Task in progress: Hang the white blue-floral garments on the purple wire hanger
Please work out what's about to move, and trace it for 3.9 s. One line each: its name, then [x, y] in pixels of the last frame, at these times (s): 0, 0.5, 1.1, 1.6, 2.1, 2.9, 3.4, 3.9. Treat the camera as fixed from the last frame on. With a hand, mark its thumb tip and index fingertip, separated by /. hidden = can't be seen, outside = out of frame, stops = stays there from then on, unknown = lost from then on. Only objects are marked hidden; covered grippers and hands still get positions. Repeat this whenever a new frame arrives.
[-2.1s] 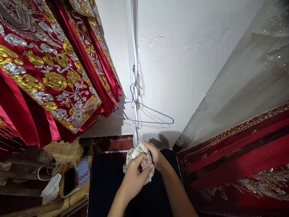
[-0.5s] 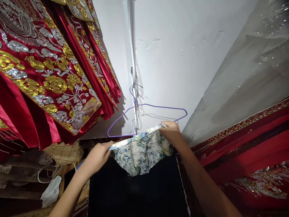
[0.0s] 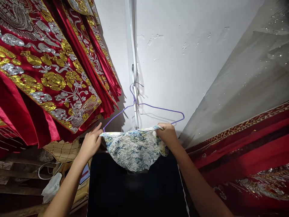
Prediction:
white blue-floral garment: [135, 149] [135, 149] [139, 143] [148, 144] [144, 140] [137, 181] [114, 176] [131, 136]
purple wire hanger: [140, 115] [138, 114] [137, 112] [138, 111] [136, 110] [125, 151] [119, 148] [125, 107]
left hand: [102, 136]/[105, 138] [110, 120]/[113, 120] [105, 119]/[104, 125] [112, 116]/[114, 115] [107, 123]/[108, 125] [131, 134]/[135, 135] [129, 125]/[143, 138] unknown
right hand: [157, 129]/[164, 133] [157, 133]/[156, 134] [170, 125]/[168, 121] unknown

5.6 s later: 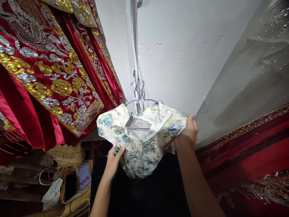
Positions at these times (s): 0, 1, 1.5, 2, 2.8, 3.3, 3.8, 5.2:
white blue-floral garment: [141, 142] [128, 138] [139, 133] [137, 133] [137, 130] [147, 139] [142, 162] [138, 151]
purple wire hanger: [141, 110] [136, 111] [136, 111] [136, 111] [136, 111] [136, 111] [136, 111] [149, 113]
left hand: [124, 147]/[124, 142] [116, 148]/[113, 145] [138, 151]/[139, 151] [139, 150]/[139, 151] unknown
right hand: [193, 115]/[184, 117] [139, 144]/[141, 153] [136, 148]/[137, 157] [142, 114]/[142, 121] [137, 141]/[138, 148] [148, 146]/[152, 154] [145, 142]/[134, 144] [147, 132]/[146, 136]

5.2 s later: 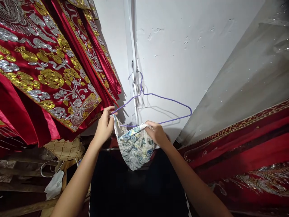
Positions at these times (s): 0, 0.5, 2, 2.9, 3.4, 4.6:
white blue-floral garment: [135, 146] [144, 137] [145, 137] [123, 175] [128, 149] [135, 127]
purple wire hanger: [147, 107] [148, 103] [138, 105] [117, 137] [118, 125] [126, 98]
left hand: [114, 118]/[117, 111] [112, 117]/[116, 114] [105, 112]/[106, 114] [124, 153]/[127, 157] [102, 124]/[102, 121] [130, 133]/[130, 125]
right hand: [145, 127]/[144, 131] [175, 117]/[187, 98] [188, 108]/[174, 114] [150, 145]/[143, 132] [153, 122]/[158, 129] [160, 92]/[154, 95]

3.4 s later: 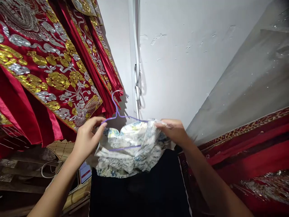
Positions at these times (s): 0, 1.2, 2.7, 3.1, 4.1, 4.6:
white blue-floral garment: [131, 151] [138, 129] [145, 135] [142, 131] [139, 128] [140, 128]
purple wire hanger: [121, 127] [130, 100] [140, 108] [140, 106] stops
left hand: [106, 125]/[106, 122] [132, 134]/[132, 127] [146, 145]/[151, 143] [148, 150]/[150, 150] [144, 149]/[143, 149] [145, 150]/[143, 157]
right hand: [156, 124]/[161, 132] [164, 95]/[157, 98] [175, 108]/[167, 110] [180, 134]/[180, 133] [141, 151]/[139, 151] [144, 153]/[150, 157]

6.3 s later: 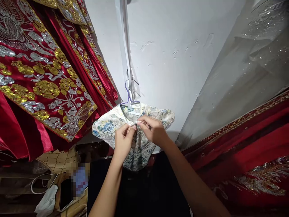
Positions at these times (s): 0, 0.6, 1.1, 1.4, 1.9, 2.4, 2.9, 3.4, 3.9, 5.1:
white blue-floral garment: [135, 134] [146, 136] [147, 144] [143, 161] [135, 174] [122, 171] [133, 156] [134, 153] [133, 152] [142, 139]
purple wire hanger: [131, 107] [131, 107] [131, 107] [131, 107] [131, 107] [131, 107] [131, 107] [131, 107] [141, 116] [130, 112]
left hand: [136, 127]/[135, 134] [133, 128]/[118, 117] [124, 123]/[119, 117] [138, 142]/[142, 157] [136, 157]/[137, 153] [120, 154]/[122, 154] [111, 158]/[105, 167] [104, 152]/[106, 154] [110, 124]/[113, 119] [106, 116]/[109, 112]
right hand: [139, 124]/[138, 125] [198, 132]/[195, 138] [178, 141]/[176, 151] [151, 150]/[155, 158] [143, 158]/[142, 154] [137, 161]/[141, 161] [149, 125]/[145, 120] [151, 127]/[155, 131] [146, 135]/[151, 139] unknown

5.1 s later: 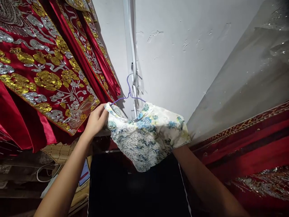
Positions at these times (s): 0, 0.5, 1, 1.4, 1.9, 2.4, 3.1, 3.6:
white blue-floral garment: [144, 136] [147, 128] [145, 127] [136, 168] [123, 182] [136, 130] [130, 138] [130, 139]
purple wire hanger: [133, 107] [130, 100] [120, 101] [123, 140] [128, 149] [142, 102] [136, 111] [136, 111]
left hand: [109, 110]/[112, 106] [109, 107]/[107, 116] [116, 108]/[114, 113] [130, 121]/[134, 124] [142, 139]/[144, 131] unknown

